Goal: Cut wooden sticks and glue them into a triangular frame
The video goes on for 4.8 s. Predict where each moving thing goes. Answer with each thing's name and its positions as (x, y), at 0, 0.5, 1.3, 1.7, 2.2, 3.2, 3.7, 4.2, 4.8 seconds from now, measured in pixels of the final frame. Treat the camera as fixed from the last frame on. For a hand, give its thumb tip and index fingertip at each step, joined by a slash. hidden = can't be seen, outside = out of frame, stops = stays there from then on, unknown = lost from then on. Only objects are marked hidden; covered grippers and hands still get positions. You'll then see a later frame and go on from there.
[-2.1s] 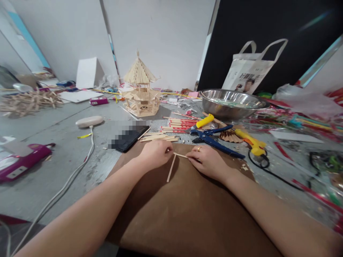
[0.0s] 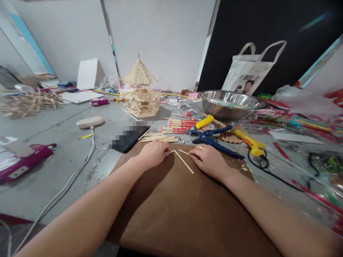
L-shaped joined wooden sticks: (184, 161) (181, 165) (184, 156) (181, 153) (181, 153) (181, 154) (181, 154) (180, 153) (178, 152)
right hand: (191, 155)/(189, 155) (191, 155)/(188, 155) (193, 152)/(190, 153) (191, 155)/(190, 157) (192, 154)/(190, 157) (195, 151)/(192, 152) stops

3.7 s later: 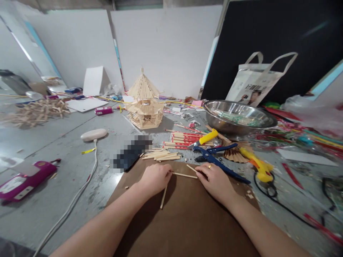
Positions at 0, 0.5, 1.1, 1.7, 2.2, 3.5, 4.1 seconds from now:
L-shaped joined wooden sticks: (183, 175) (181, 173) (180, 174) (176, 171) (176, 171) (178, 173) (177, 174)
left hand: (169, 173)/(169, 174) (166, 172)/(169, 172) (173, 175)/(172, 170) (170, 171)/(169, 173) (170, 171)/(169, 173) (175, 172)/(173, 168) (173, 177)/(174, 175)

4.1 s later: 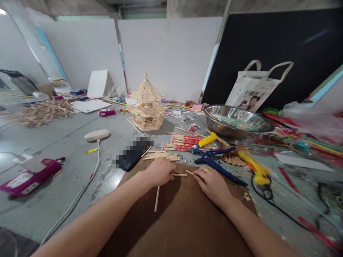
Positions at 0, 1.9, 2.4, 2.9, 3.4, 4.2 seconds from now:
wooden stick pavilion model: (146, 106) hidden (156, 107) stops

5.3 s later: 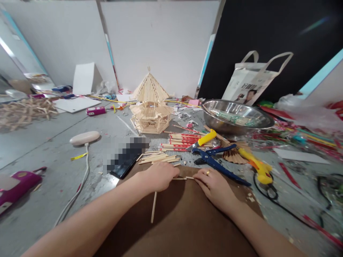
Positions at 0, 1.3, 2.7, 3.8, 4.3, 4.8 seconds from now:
L-shaped joined wooden sticks: (176, 179) (181, 179) (181, 179) (180, 179) (179, 178) (168, 178)
single wooden stick: (193, 178) (192, 179) (192, 180) (201, 178) stops
yellow hot glue gun: (259, 166) (259, 166) (259, 166) (249, 157) (263, 150) (280, 141)
left hand: (170, 178)/(173, 180) (178, 177)/(176, 179) (179, 178)/(176, 180) (178, 179)/(174, 178) (176, 179)/(173, 178) (171, 166)/(171, 169)
right hand: (197, 178)/(194, 180) (197, 180)/(193, 180) (196, 180)/(192, 180) (244, 158)/(251, 159) unknown

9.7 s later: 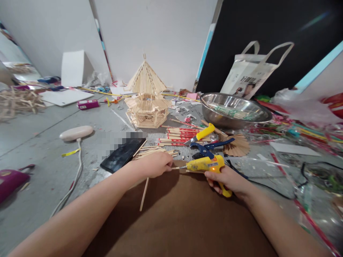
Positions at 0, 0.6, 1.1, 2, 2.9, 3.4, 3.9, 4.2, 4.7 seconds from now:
yellow hot glue gun: (210, 166) (209, 165) (209, 165) (210, 165) (225, 155) (258, 153) (253, 158) (258, 160) (258, 160)
right hand: (204, 173)/(210, 181) (204, 173)/(210, 181) (205, 173)/(211, 181) (205, 173)/(211, 180) (219, 159)/(217, 168) (256, 149)/(255, 152) (255, 152)/(264, 159) (207, 166)/(204, 165) (198, 172)/(197, 175)

